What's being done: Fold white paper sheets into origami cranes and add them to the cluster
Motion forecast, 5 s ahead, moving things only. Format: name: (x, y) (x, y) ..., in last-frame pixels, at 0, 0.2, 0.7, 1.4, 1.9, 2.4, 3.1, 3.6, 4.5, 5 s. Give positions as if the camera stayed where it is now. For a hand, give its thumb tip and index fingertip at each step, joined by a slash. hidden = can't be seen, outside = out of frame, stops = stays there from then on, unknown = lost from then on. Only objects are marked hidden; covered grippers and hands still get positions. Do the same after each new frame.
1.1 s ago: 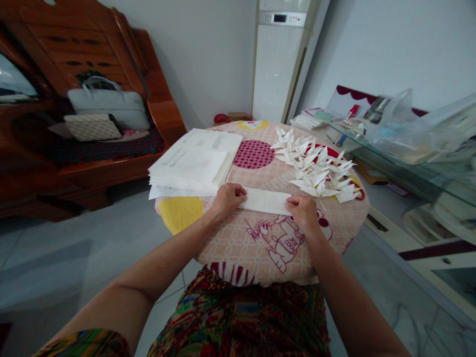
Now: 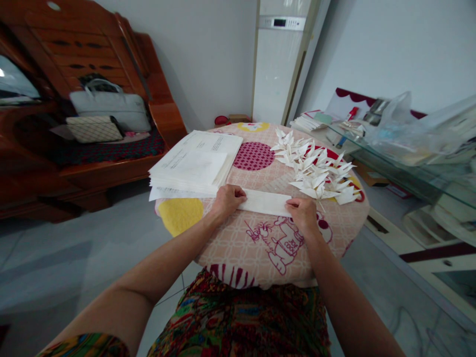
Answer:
left hand: (244, 199)/(245, 198) (244, 198)/(245, 198) (244, 198)/(245, 198) (244, 198)/(255, 194) (258, 204)/(269, 201) (258, 205)/(270, 203) (258, 205)/(270, 202) (263, 211)/(269, 202) (239, 208)/(251, 196) (237, 197)/(241, 182)
right hand: (287, 205)/(283, 203) (287, 205)/(284, 203) (287, 205)/(284, 203) (287, 205)/(285, 202) (289, 204)/(287, 202) (276, 208)/(272, 209) (287, 218)/(285, 219) (274, 210)/(274, 211) (274, 212)/(274, 213) (290, 202)/(289, 203)

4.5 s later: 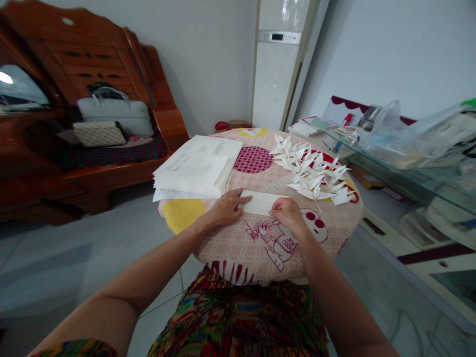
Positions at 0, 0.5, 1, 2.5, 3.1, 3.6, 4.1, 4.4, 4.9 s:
white paper sheet with creases: (263, 203) (265, 203) (264, 197) (257, 194) (255, 195) (256, 191) (256, 191) (256, 186) (255, 194)
left hand: (239, 209)/(251, 197) (238, 198)/(242, 183) (245, 195)/(246, 189) (248, 188)/(248, 176) (246, 186)/(245, 181) (250, 183)/(248, 178) (250, 185)/(248, 178) (250, 180)/(249, 175) (249, 188)/(251, 177)
right hand: (273, 213)/(272, 213) (288, 203)/(287, 204) (288, 201)/(289, 201) (275, 190)/(273, 182) (276, 191)/(271, 184) (269, 190)/(267, 185) (273, 187)/(269, 185) (271, 182)/(270, 178) (266, 185)/(265, 181)

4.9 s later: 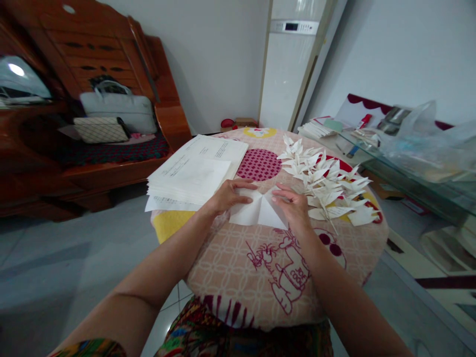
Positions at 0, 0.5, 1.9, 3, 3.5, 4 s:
left hand: (253, 201)/(256, 188) (250, 200)/(255, 187) (247, 193)/(247, 190) (254, 194)/(253, 192) (254, 193)/(256, 193) (260, 191)/(262, 192)
right hand: (273, 198)/(272, 192) (275, 197)/(274, 193) (273, 199)/(274, 204) (276, 200)/(272, 203) stops

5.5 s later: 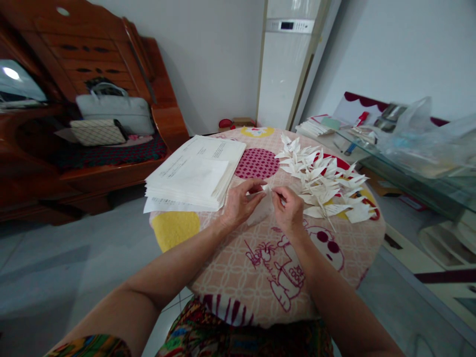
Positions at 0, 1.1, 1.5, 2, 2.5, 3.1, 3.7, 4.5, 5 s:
white paper sheet with creases: (266, 199) (266, 200) (270, 199) (275, 201) (261, 203) (261, 211) (273, 214) (270, 215) (264, 209)
left hand: (264, 194)/(266, 185) (255, 190)/(255, 189) (261, 209)/(267, 190) (266, 211)/(273, 187) (256, 199)/(261, 193) (261, 211)/(270, 199) (263, 210)/(277, 198) (264, 203)/(272, 195) (267, 197)/(264, 195)
right hand: (276, 194)/(270, 194) (283, 190)/(279, 190) (286, 188)/(284, 189) (285, 188)/(284, 189) (276, 195)/(274, 196) (275, 195)/(273, 197) (282, 194)/(279, 195) (278, 198)/(276, 202) (275, 199)/(276, 204)

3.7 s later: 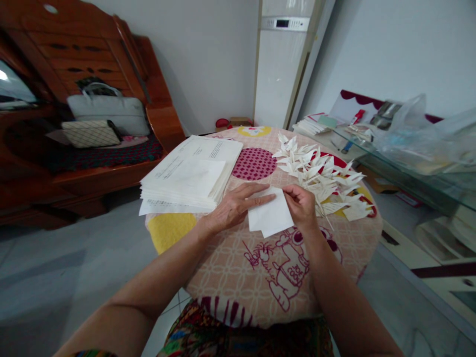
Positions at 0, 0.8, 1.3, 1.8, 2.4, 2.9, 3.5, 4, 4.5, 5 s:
white paper sheet with creases: (271, 213) (268, 215) (262, 209) (273, 217) (275, 222) (276, 221) (271, 219) (266, 217) (261, 220) (262, 219)
left hand: (260, 210)/(275, 198) (261, 203)/(269, 195) (264, 196)/(261, 195) (265, 210)/(279, 201) (265, 214)/(280, 202) (264, 213)/(280, 200) (260, 210)/(270, 199) (256, 200)/(268, 190) (245, 210)/(259, 198) (247, 220)/(262, 213)
right hand: (280, 193)/(276, 195) (276, 197)/(274, 202) (273, 199)/(273, 204) (273, 203)/(275, 206) (274, 201)/(274, 202) unknown

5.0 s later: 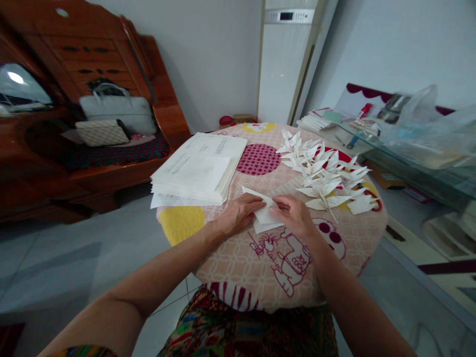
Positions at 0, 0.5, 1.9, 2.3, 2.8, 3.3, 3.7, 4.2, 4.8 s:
left hand: (252, 213)/(267, 206) (253, 209)/(264, 199) (258, 204)/(260, 192) (258, 205)/(261, 194) (258, 208)/(267, 187) (259, 211)/(266, 201) (259, 218)/(268, 210) (254, 200)/(249, 184) (261, 207)/(259, 212)
right hand: (270, 209)/(269, 200) (260, 227)/(265, 213) (278, 217)/(271, 203) (279, 211)/(275, 204) (287, 207)/(281, 212) (287, 210)/(278, 210) (287, 214)/(277, 208) (285, 208)/(282, 215) (291, 215)/(289, 211)

